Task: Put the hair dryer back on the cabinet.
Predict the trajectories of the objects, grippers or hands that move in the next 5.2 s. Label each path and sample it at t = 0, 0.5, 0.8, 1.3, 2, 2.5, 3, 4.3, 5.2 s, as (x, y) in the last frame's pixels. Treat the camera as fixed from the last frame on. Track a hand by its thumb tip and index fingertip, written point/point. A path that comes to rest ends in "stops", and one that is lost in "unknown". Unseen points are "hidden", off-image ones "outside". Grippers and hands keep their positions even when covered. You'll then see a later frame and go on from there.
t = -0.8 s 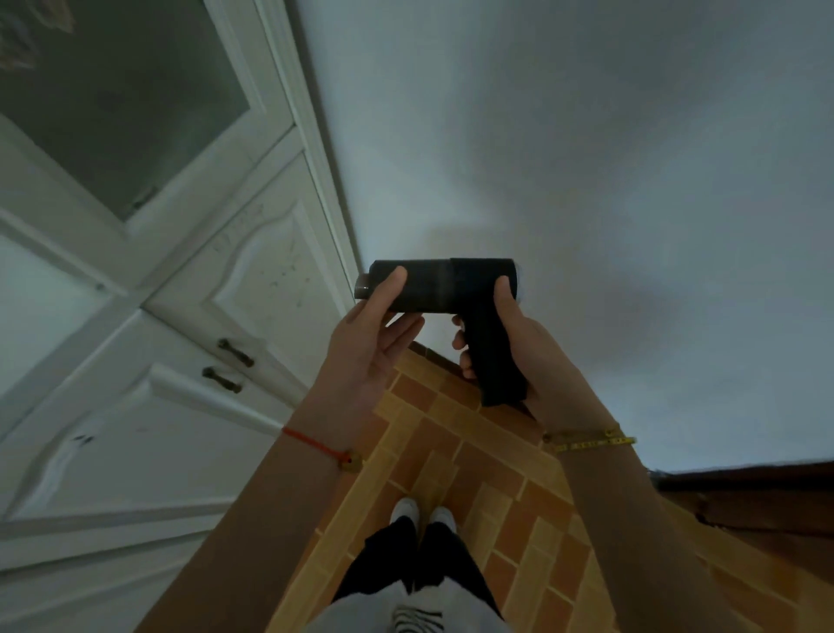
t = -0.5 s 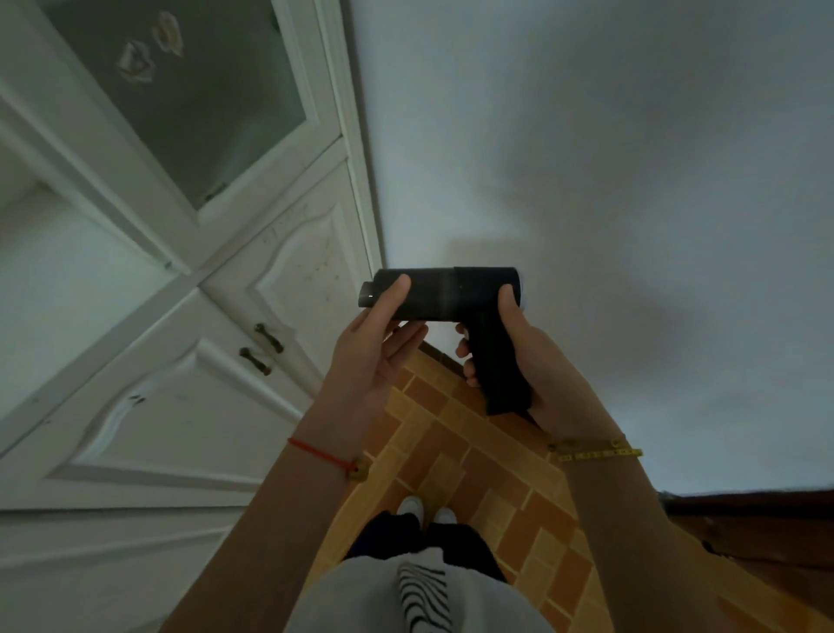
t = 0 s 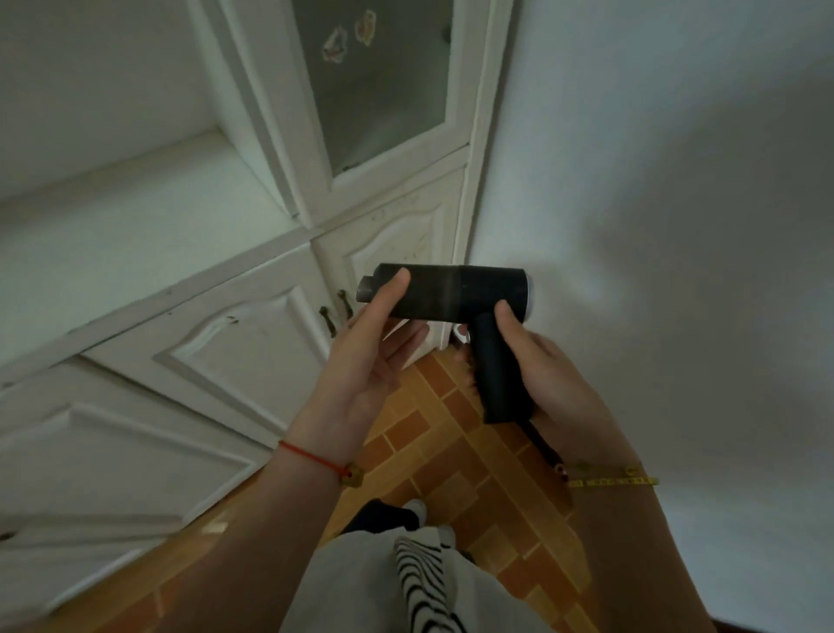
black hair dryer: (469, 303) (266, 323) (151, 320) (8, 249) (68, 176) (135, 124) (175, 118) stops
left hand: (410, 281)/(412, 288) (185, 329)/(201, 332) (59, 330)/(87, 332) outside outside/(12, 197) (77, 133)/(90, 139) (131, 138)/(140, 137) (142, 156)/(152, 147) (151, 154)/(146, 148)
right hand: (493, 307)/(459, 337) (284, 317)/(278, 357) (167, 311)/(173, 352) (30, 263)/(46, 284) (92, 184)/(98, 206) (154, 126)/(165, 149) (189, 116)/(205, 145) (210, 121)/(200, 134) (226, 133)/(227, 152)

